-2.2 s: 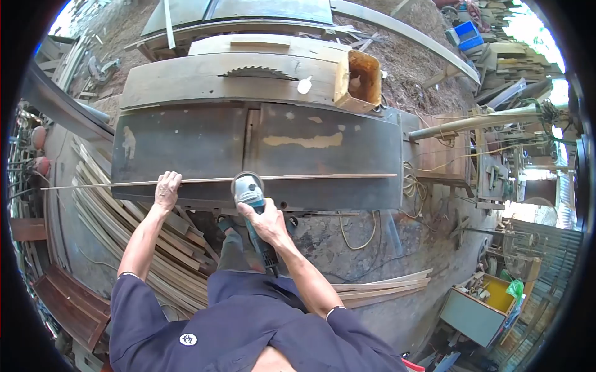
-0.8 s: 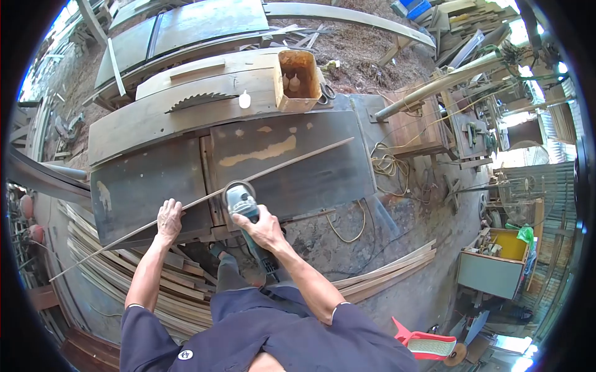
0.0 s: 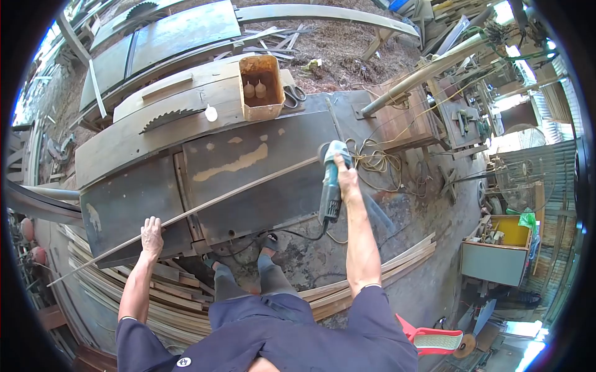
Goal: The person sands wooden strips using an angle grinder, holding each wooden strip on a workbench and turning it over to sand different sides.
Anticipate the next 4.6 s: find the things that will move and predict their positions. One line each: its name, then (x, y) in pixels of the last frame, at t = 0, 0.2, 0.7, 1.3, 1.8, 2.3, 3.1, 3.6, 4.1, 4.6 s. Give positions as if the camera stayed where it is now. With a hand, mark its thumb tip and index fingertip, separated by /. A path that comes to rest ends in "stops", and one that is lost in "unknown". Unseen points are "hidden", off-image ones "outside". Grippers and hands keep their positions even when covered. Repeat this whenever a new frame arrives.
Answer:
teal angle grinder: (332, 179) (335, 184) (198, 244) (319, 198) (279, 221) (258, 219) (184, 224) (318, 193) (252, 215) (274, 210)
long reddish wooden strip: (190, 212) (190, 212) (180, 224) (170, 228) (175, 228) (185, 226) (167, 216) (184, 211) (176, 214) (190, 209)
left hand: (160, 230)/(159, 225) (161, 229)/(159, 226) (159, 237)/(161, 229) (159, 235)/(160, 229) (165, 242)/(161, 228) (142, 252)/(138, 235) (143, 232)/(138, 216) (148, 231)/(136, 215) stops
right hand: (337, 153)/(332, 169) (345, 161)/(336, 176) (186, 245)/(206, 241) (323, 175)/(318, 190) (269, 213)/(277, 209) (247, 212)/(262, 205) (169, 223)/(187, 214) (318, 178)/(319, 181) (241, 205)/(255, 202) (265, 204)/(277, 199)

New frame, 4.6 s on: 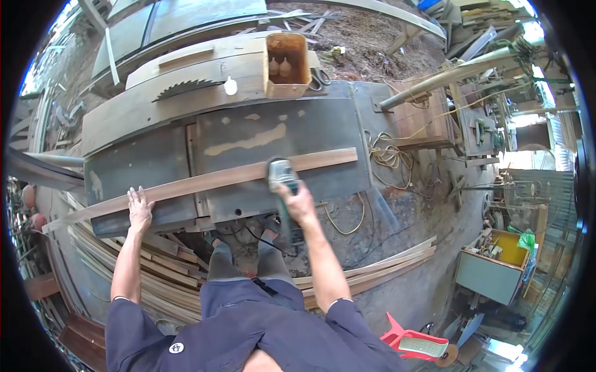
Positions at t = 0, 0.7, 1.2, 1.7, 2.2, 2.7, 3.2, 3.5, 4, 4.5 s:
teal angle grinder: (286, 193) (337, 183) (257, 193) (228, 196) (355, 187) (212, 207) (324, 189) (371, 185) (213, 217) (301, 211)
long reddish wooden strip: (197, 183) (199, 183) (172, 190) (183, 187) (193, 186) (179, 189) (195, 186) (195, 187) (179, 195) (191, 193)
left hand: (152, 203)/(139, 186) (148, 204)/(139, 187) (134, 204)/(134, 187) (153, 207)/(145, 187) (170, 199)/(167, 183) (172, 199)/(168, 189) (169, 199)/(167, 189) (171, 197)/(168, 190) (169, 199)/(168, 198) (170, 199)/(169, 198)
right hand: (278, 186)/(290, 182) (340, 167)/(339, 173) (246, 182)/(260, 177) (215, 192)/(235, 186) (367, 166)/(358, 172) (199, 205)/(217, 200) (325, 173)/(327, 179) (382, 166)/(371, 174) (198, 217)/(219, 210) (295, 198)/(305, 200)

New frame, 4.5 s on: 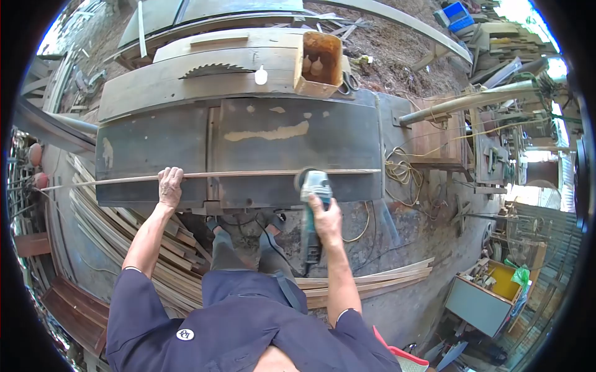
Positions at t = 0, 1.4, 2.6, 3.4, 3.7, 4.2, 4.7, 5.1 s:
teal angle grinder: (314, 209) (322, 219) (361, 261) (329, 247) (277, 258) (191, 248) hidden hidden
long reddish wooden strip: (205, 175) (207, 180) (226, 165) (140, 202) (141, 251) (136, 279) stops
long pale wooden strip with wavy grain: hidden hidden hidden (62, 228) (62, 228) (62, 228) (62, 228) (128, 190)
left hand: (182, 177)/(181, 176) (180, 186)/(181, 180) (317, 177)/(322, 163) (157, 224)/(156, 213) (160, 277)/(160, 275) (184, 307)/(178, 299) (189, 220)/(185, 225) (169, 212)/(173, 212)
right hand: (311, 196)/(318, 199) (321, 200)/(326, 204) (386, 251)/(368, 248) (347, 219)/(328, 216) (281, 225)/(271, 219) (180, 231)/(182, 222) (234, 181)/(219, 177) (247, 178)/(227, 169)

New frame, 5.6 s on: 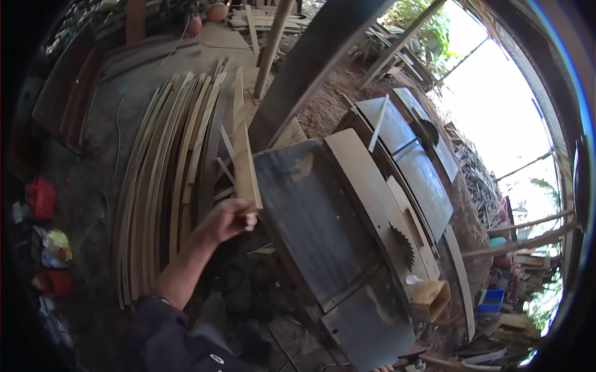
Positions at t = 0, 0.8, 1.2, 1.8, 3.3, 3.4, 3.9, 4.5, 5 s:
long pale wooden strip with wavy grain: (242, 149) (332, 236) (336, 266) (336, 286) (441, 345) stops
left hand: (248, 197)/(240, 211) (347, 290)/(342, 299) (374, 341)/(368, 346) (340, 308)/(357, 303) (452, 349)/(459, 335) (458, 349)/(465, 335) (461, 365)/(470, 351) (486, 362)/(502, 340) (496, 367)/(519, 340)
right hand: (409, 366)/(410, 340) outside outside outside outside outside outside outside outside

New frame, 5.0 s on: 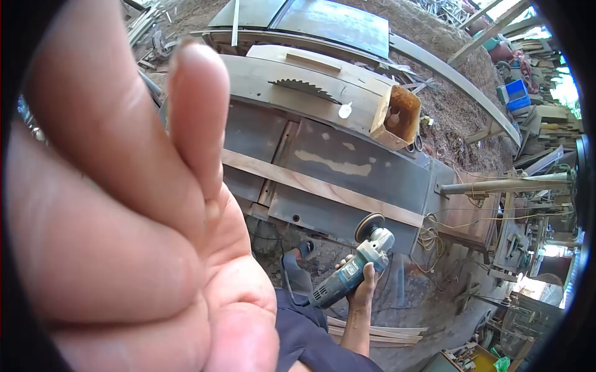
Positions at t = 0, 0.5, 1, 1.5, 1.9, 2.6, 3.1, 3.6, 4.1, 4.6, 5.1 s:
teal angle grinder: (354, 268) (321, 224) (374, 232) (375, 233) (278, 190) (405, 237) (354, 222) (285, 191) (407, 232) (367, 228) (289, 200)
long pale wooden strip with wavy grain: (265, 170) (263, 168) (276, 176) (264, 168) (254, 163) (272, 170) (253, 163) (249, 162) (274, 171) (268, 169) (264, 167)
left hand: (282, 321)/(182, 34) (251, 152)/(250, 134) (217, 163)/(224, 146) (222, 164)/(227, 146) (215, 160)/(221, 145) (230, 165)/(228, 145) (217, 162)/(220, 147) stops
right hand: (373, 263)/(361, 248) (314, 217)/(321, 217) (380, 218)/(373, 225) (385, 219)/(375, 228) (271, 173)/(281, 183) (416, 225)/(404, 233) (360, 205)/(352, 213) (275, 174)/(286, 183) (420, 218)/(406, 226) (373, 213)/(364, 222) (282, 186)/(296, 196)

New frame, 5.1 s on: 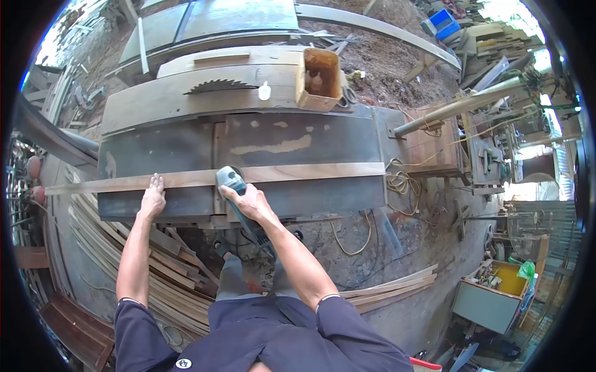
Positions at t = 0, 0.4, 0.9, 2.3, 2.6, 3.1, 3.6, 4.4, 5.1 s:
teal angle grinder: (238, 200) (350, 197) (363, 191) (189, 192) (279, 197) (198, 194) (219, 198) (314, 188) (331, 219)
long pale wooden strip with wavy grain: (210, 178) (226, 178) (228, 177) (170, 180) (172, 180) (162, 180) (164, 180) (205, 179) (196, 181)
left hand: (162, 193)/(160, 178) (160, 194)/(157, 178) (158, 194)/(155, 177) (144, 189)/(143, 173) (143, 190)/(142, 174) (137, 187)/(140, 173) (142, 189)/(141, 173) (154, 191)/(151, 170) (161, 192)/(159, 175)
right hand: (225, 189)/(245, 193) (351, 183)/(346, 193) (368, 176)/(363, 185) (170, 183)/(195, 185) (281, 178)/(277, 193) (185, 181)/(204, 188) (212, 179)/(220, 192) (315, 171)/(312, 183) (344, 202)/(333, 203)

